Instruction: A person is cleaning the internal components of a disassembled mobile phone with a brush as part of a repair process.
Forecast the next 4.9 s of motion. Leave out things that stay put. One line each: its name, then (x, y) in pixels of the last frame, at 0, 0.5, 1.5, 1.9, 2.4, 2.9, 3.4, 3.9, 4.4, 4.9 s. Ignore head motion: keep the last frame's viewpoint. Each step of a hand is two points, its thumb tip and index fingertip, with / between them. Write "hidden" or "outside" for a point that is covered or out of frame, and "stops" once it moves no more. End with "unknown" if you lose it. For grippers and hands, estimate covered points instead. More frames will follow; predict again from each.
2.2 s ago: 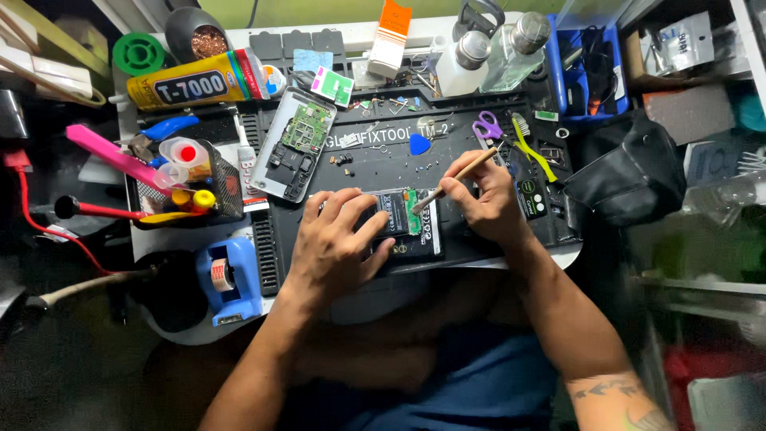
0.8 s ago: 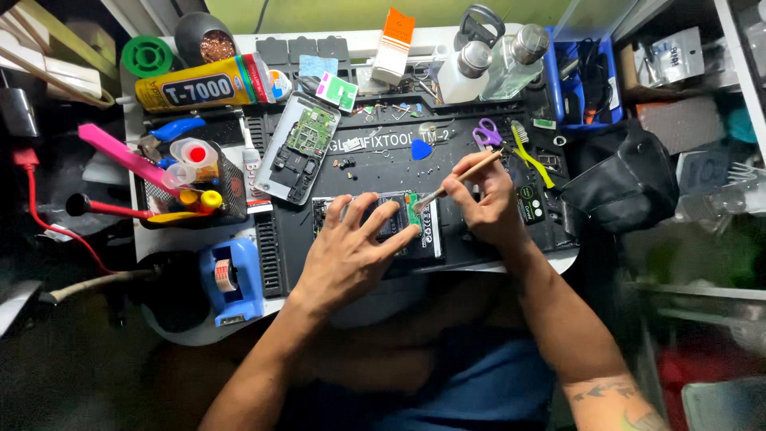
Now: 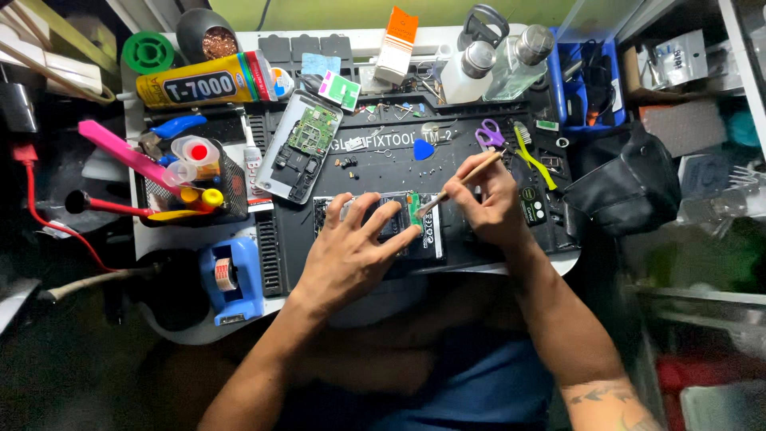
right hand: (450, 183)/(461, 176) (448, 181)/(460, 176) (447, 184)/(458, 177) (448, 180)/(460, 175) (453, 175)/(465, 169) (446, 183)/(459, 176) (452, 178)/(466, 172) (452, 177)/(465, 171) (454, 170)/(468, 166) (460, 168)/(474, 164)

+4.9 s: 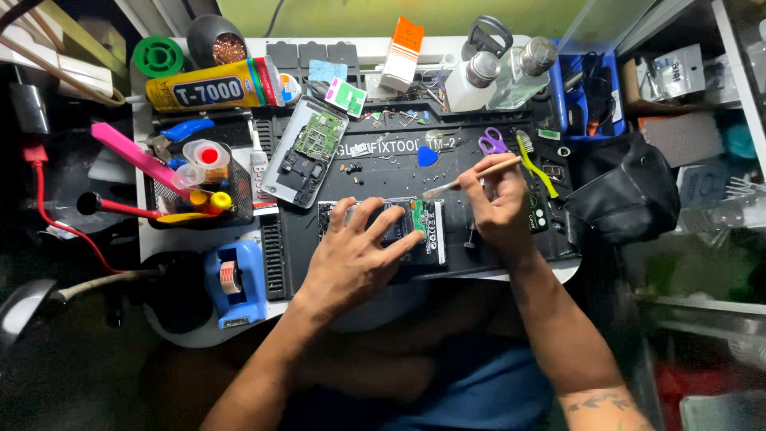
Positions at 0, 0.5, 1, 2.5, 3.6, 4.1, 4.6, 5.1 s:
small wooden-handled brush: (472, 177) (473, 178) (472, 181) (463, 193) (464, 191) stops
right hand: (465, 176)/(478, 173) (465, 176)/(480, 172) (465, 179)/(479, 176) (450, 196)/(463, 188) (451, 193)/(463, 184) (455, 188)/(466, 181) stops

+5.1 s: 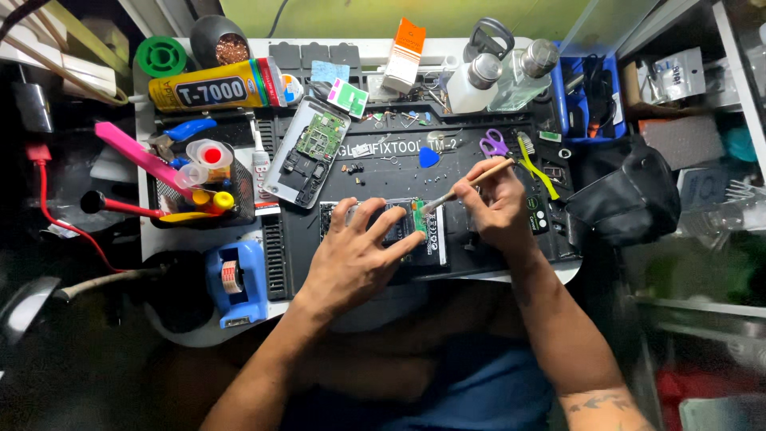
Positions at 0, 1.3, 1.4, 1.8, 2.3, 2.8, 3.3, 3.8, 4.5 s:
small wooden-handled brush: (468, 186) (471, 188) (467, 188) (468, 188) (471, 185) (463, 195) (462, 196) (464, 202) (459, 206)
right hand: (456, 185)/(468, 178) (460, 185)/(471, 180) (457, 186)/(469, 181) (457, 186)/(469, 181) (461, 182)/(475, 179) (451, 194)/(463, 187) (453, 196)/(461, 188) (453, 202)/(464, 195) (444, 212)/(456, 205)

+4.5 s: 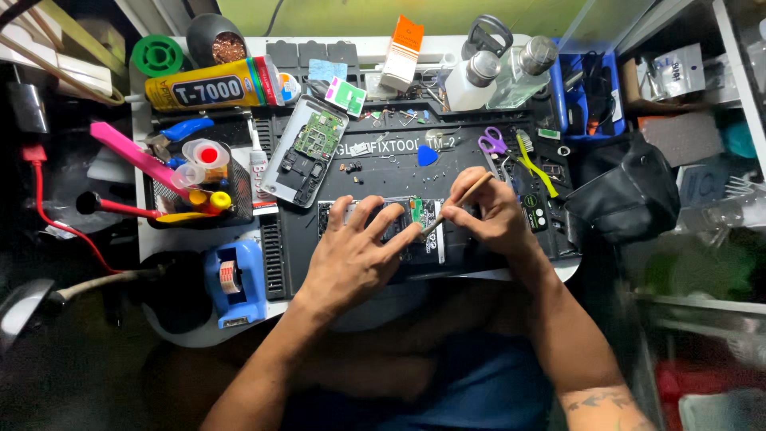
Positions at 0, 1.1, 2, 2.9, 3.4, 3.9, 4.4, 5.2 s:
small wooden-handled brush: (457, 204) (462, 205) (468, 188) (469, 187) (463, 187) (468, 181) stops
right hand: (442, 210)/(454, 203) (446, 206)/(460, 200) (459, 185)/(472, 184) (457, 185)/(470, 181) (454, 187)/(469, 183) (456, 179)/(470, 175) stops

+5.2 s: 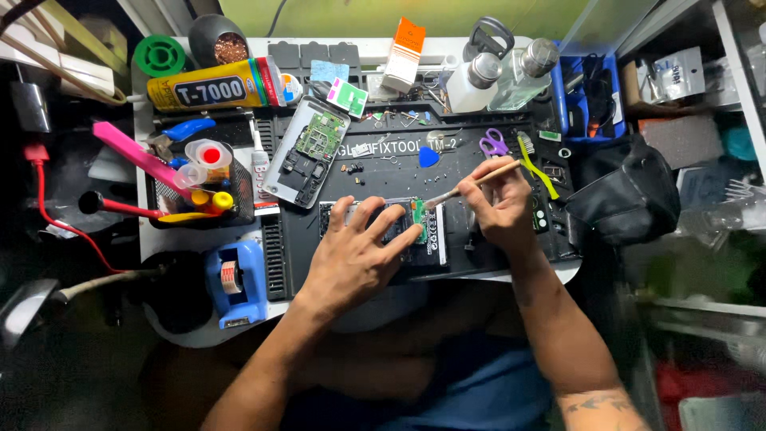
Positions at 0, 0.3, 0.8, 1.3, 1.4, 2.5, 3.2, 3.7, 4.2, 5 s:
small wooden-handled brush: (472, 184) (463, 191) (463, 190) (469, 186) (467, 190) (468, 185) (470, 183) (453, 193) (447, 202) (467, 192)
right hand: (461, 182)/(474, 177) (451, 190)/(467, 184) (450, 191)/(464, 185) (456, 184)/(471, 178) (451, 191)/(467, 185) (451, 185)/(466, 179) (457, 183)/(473, 177) (445, 196)/(457, 192) (439, 211)/(441, 201) (457, 187)/(461, 192)

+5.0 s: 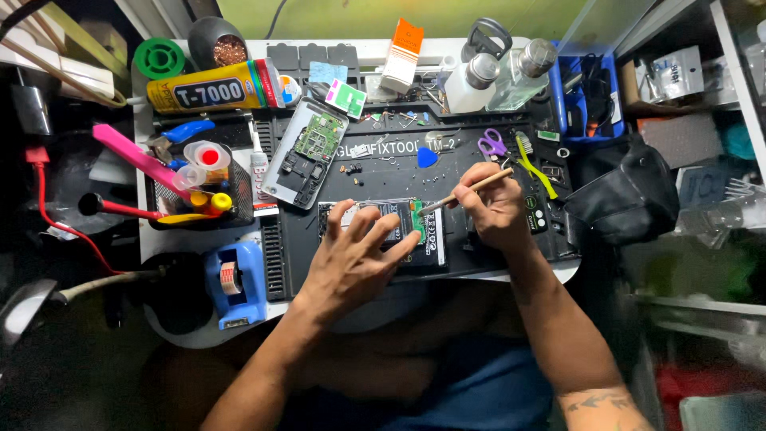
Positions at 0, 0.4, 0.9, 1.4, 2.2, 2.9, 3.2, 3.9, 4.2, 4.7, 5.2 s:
left hand: (393, 254)/(416, 235) (391, 255)/(419, 236) (392, 254)/(417, 237) (387, 255)/(418, 229) (386, 249)/(400, 218) (400, 244)/(380, 257) (390, 229)/(386, 232) (409, 259)/(418, 230) stops

